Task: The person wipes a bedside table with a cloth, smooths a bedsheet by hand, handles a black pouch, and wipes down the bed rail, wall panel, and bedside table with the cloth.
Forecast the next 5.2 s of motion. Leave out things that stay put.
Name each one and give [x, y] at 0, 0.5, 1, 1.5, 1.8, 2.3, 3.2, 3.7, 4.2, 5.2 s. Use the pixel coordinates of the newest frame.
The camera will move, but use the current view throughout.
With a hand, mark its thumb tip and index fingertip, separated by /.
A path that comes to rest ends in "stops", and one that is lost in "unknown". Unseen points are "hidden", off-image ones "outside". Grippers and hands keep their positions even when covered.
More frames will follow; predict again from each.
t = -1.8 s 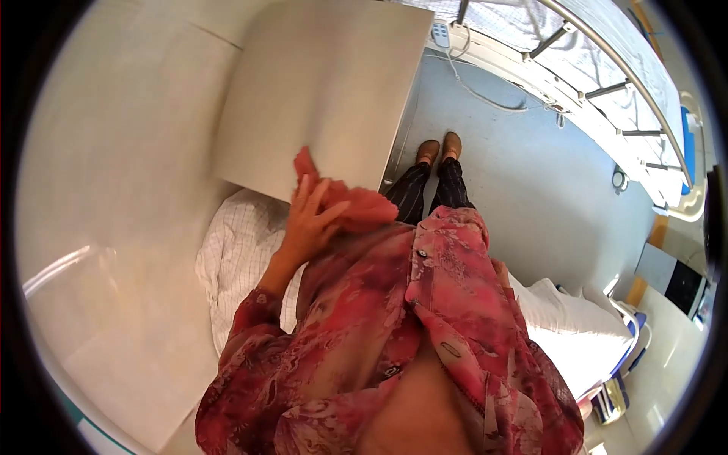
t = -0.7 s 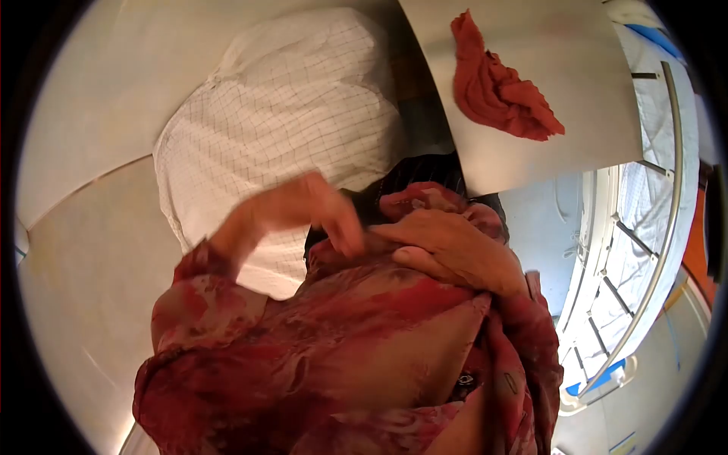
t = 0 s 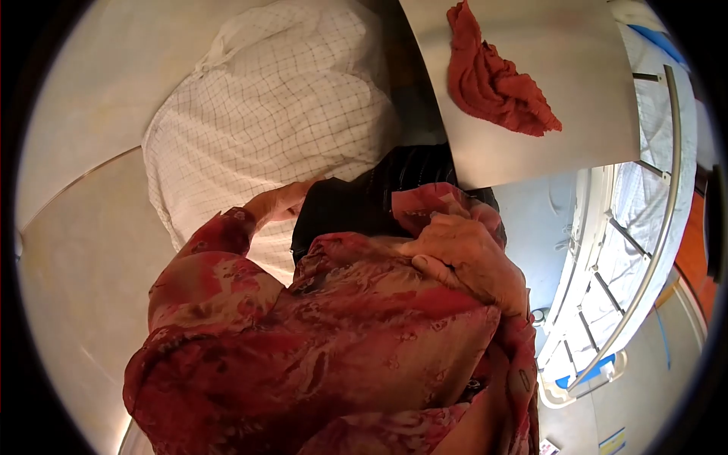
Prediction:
left hand: [320, 180]/[329, 189] [304, 194]/[329, 205] [294, 159]/[326, 185] [299, 133]/[331, 171] [303, 134]/[336, 173] [310, 135]/[340, 173] [316, 132]/[340, 169] [317, 132]/[343, 170] [325, 187]/[349, 175] [434, 99]/[437, 108]
right hand: [411, 262]/[406, 253] [432, 236]/[431, 235] [384, 246]/[390, 198] [420, 254]/[425, 213] [425, 257]/[431, 211] [426, 256]/[426, 204] [358, 265]/[343, 241] [364, 269]/[352, 248] [370, 264]/[357, 245] [478, 226]/[475, 211]

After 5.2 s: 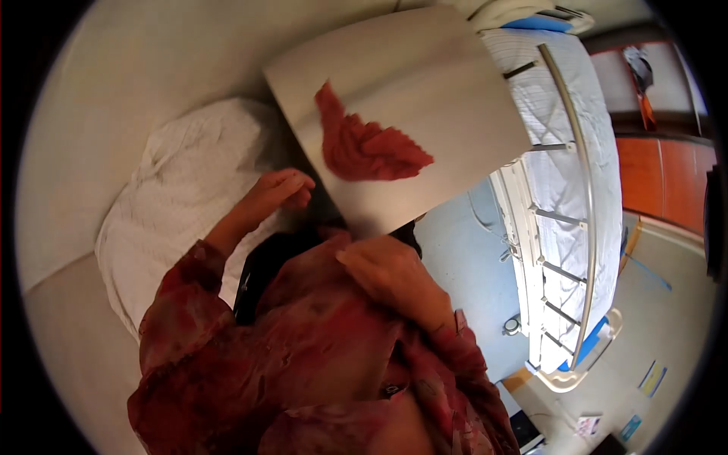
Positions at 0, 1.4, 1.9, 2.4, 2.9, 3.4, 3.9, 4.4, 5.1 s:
red cloth: [364, 146] [420, 91] [413, 22] [430, 73] [441, 157] [489, 106] [403, 162] [309, 47] [462, 90]
left hand: [304, 181]/[313, 186] [458, 123]/[471, 107] [460, 31]/[457, 18] [460, 106]/[473, 91] [462, 208]/[478, 199] [530, 145]/[538, 133] [414, 210]/[437, 200] [363, 43]/[358, 26] [495, 126]/[505, 114]
right hand: [354, 268]/[347, 258] [428, 290]/[423, 291] [434, 291]/[433, 281] [413, 285]/[411, 284] [430, 308]/[425, 310] [433, 306]/[429, 300] [410, 285]/[408, 281] [416, 286]/[415, 281] [412, 274]/[410, 275]

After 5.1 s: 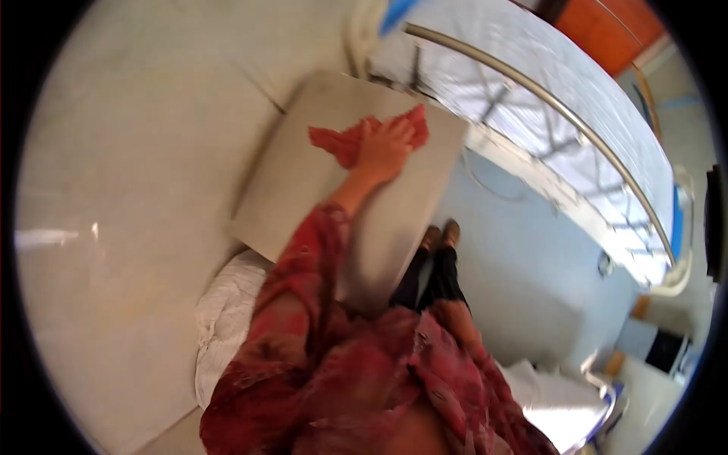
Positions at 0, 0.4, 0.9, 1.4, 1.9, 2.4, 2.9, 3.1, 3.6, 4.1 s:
red cloth: [366, 139] [373, 235] [373, 257] [432, 153] [418, 113] [395, 233] [275, 236] [267, 216] [348, 244] [272, 189]
left hand: [406, 148]/[408, 129] [392, 266]/[408, 248] [389, 287]/[407, 274] [464, 167]/[471, 150] [458, 118]/[456, 106] [417, 261]/[424, 254] [284, 239]/[282, 220] [279, 188]/[271, 174] [382, 257]/[386, 238] [278, 157]/[265, 149]
right hand: [436, 311]/[437, 312] [440, 315]/[443, 317] [448, 315]/[448, 316] [458, 313]/[454, 313] [461, 312]/[458, 309] [447, 316]/[449, 313] [447, 312]/[444, 308] stops

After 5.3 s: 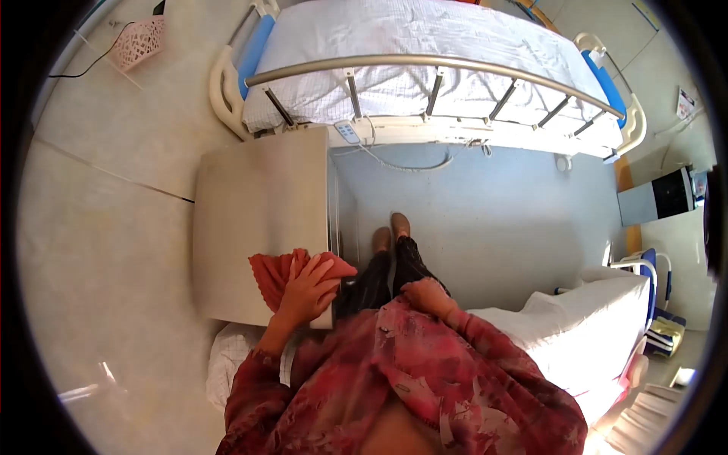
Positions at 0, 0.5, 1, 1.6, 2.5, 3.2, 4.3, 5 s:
red cloth: [293, 274] [312, 269] [316, 167] [318, 248] [189, 286] [200, 285] [93, 282] hidden
left hand: [331, 293]/[335, 280] [340, 284]/[346, 271] [343, 166]/[344, 167] [349, 280]/[343, 278] [198, 271]/[190, 267] [204, 288]/[204, 276] [93, 282]/[88, 272] unknown
right hand: [407, 296]/[405, 293] [411, 289]/[408, 290] [415, 282]/[412, 281] [416, 284]/[411, 283] [394, 292]/[392, 289] [278, 232]/[270, 224] [283, 234]/[275, 226] [281, 237]/[276, 232]

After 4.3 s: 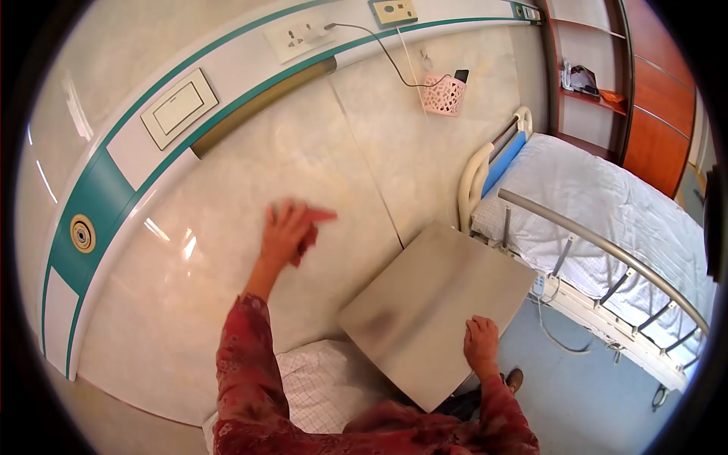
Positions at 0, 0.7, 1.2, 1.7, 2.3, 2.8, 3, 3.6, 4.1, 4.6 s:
red cloth: [303, 229] [270, 71] [135, 100] [189, 257] [263, 285] [313, 319] [323, 321] [352, 238] [340, 322] [440, 304]
left hand: [303, 228]/[307, 219] [266, 78]/[269, 62] [121, 100]/[119, 95] [168, 232]/[166, 224] [257, 294]/[257, 294] [309, 329]/[311, 324] [324, 332]/[323, 324] [344, 244]/[348, 237] [341, 314]/[343, 306] [441, 314]/[442, 303]

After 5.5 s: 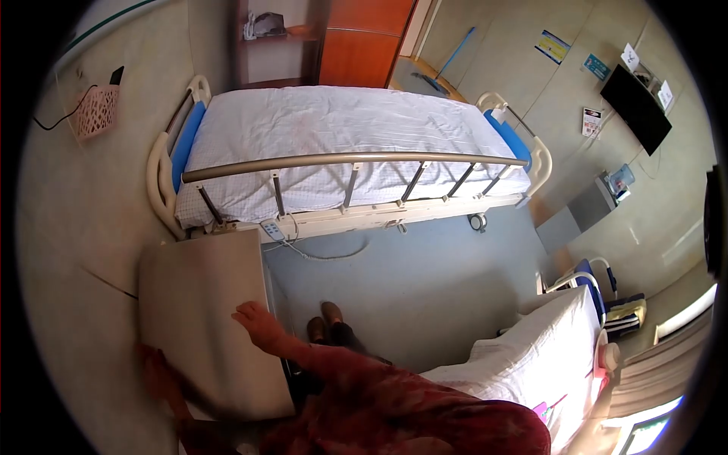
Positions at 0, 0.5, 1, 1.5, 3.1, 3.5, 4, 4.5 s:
red cloth: [154, 364] [226, 295] [163, 360] [238, 297] [277, 294] [293, 296] [352, 255] [341, 159]
left hand: [160, 359]/[151, 350] [233, 310]/[228, 306] [171, 357]/[165, 348] [243, 308]/[237, 295] [264, 300]/[267, 292] [277, 288]/[273, 271] [259, 260]/[254, 249] [271, 229]/[267, 219]
right hand: [249, 325]/[236, 315] [244, 321]/[233, 301] [263, 346]/[252, 337] [266, 349]/[262, 335] [292, 336]/[301, 307] [305, 322]/[300, 311] [360, 243]/[355, 243] [352, 160]/[348, 152]

